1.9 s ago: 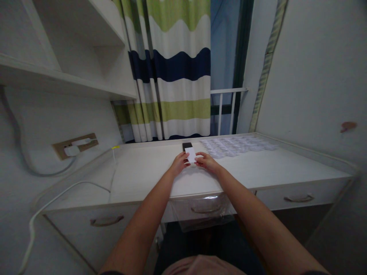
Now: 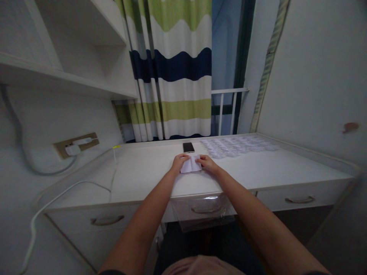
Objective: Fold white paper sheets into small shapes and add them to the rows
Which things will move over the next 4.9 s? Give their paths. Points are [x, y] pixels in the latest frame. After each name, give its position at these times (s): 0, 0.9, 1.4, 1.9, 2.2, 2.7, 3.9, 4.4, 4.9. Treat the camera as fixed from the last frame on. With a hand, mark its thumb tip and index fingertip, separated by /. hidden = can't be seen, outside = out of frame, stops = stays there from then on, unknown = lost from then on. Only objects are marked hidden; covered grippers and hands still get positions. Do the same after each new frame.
left hand: [191, 157]/[189, 158] [189, 158]/[189, 158] [188, 159]/[189, 159] [187, 159]/[188, 160] [187, 158]/[187, 160] [187, 156]/[186, 158] [191, 154]/[187, 150] [193, 159]/[192, 156] [196, 162]/[193, 159]
right hand: [194, 161]/[194, 162] [195, 162]/[196, 163] [194, 162]/[195, 165] [194, 160]/[194, 163] [194, 160]/[192, 163] [193, 163]/[187, 159] [194, 157]/[194, 152] [194, 157]/[194, 155] [194, 155]/[195, 158]

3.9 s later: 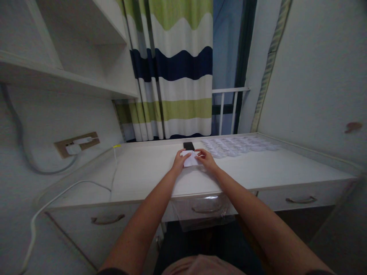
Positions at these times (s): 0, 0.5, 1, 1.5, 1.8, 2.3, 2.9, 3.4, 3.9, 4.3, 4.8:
white paper sheet: [192, 158] [192, 158] [195, 161] [195, 161] [194, 160] [193, 159] [196, 162] [196, 163] [196, 163] [196, 166] [196, 167]
left hand: [191, 153]/[187, 149] [194, 159]/[192, 156] [196, 162]/[194, 158] [196, 162]/[194, 160] [194, 161]/[192, 158] [192, 159]/[190, 156] [195, 162]/[194, 159] [194, 158]/[196, 154] [194, 154]/[197, 156] [198, 159]/[196, 163] [198, 162]/[195, 166]
right hand: [194, 157]/[194, 152] [194, 157]/[194, 155] [195, 155]/[196, 158] [195, 155]/[196, 158] [195, 156]/[197, 158] [195, 157]/[196, 159] [196, 156]/[196, 159] [197, 156]/[198, 158] [197, 156]/[199, 158] [196, 157]/[197, 160] [194, 157]/[197, 162]

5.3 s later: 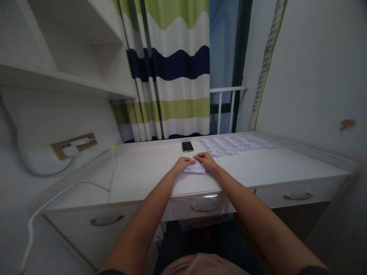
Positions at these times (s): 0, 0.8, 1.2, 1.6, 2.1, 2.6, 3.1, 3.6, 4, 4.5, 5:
white paper sheet: [195, 167] [195, 167] [196, 166] [197, 164] [196, 161] [191, 158] [191, 160] [195, 159] stops
left hand: [197, 161]/[193, 166] [198, 161]/[192, 167] [197, 160]/[193, 166] [196, 158]/[195, 164] [192, 154]/[194, 162] [191, 158]/[189, 156] [190, 158]/[190, 157] [195, 158]/[195, 157] [192, 154]/[193, 156] [191, 155]/[193, 152] [193, 158]/[191, 150]
right hand: [193, 157]/[195, 162] [193, 158]/[194, 161] [193, 157]/[195, 161] [195, 155]/[196, 158] [197, 153]/[198, 157] [194, 157]/[192, 152] [193, 160]/[192, 158] [196, 153]/[198, 159] [197, 152]/[197, 156] [197, 152]/[197, 153] [195, 158]/[196, 156]

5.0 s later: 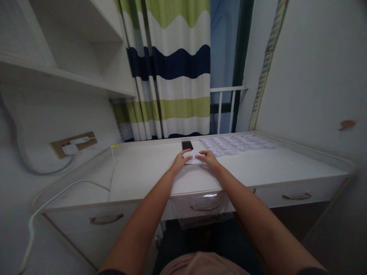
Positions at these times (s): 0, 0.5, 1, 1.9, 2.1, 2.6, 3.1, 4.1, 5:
left hand: [193, 157]/[191, 150] [194, 160]/[192, 156] [192, 156]/[192, 156] [187, 155]/[188, 154] [188, 155]/[188, 153] [188, 155]/[188, 151] [188, 155]/[187, 152] [191, 156]/[190, 157] [194, 158]/[193, 160]

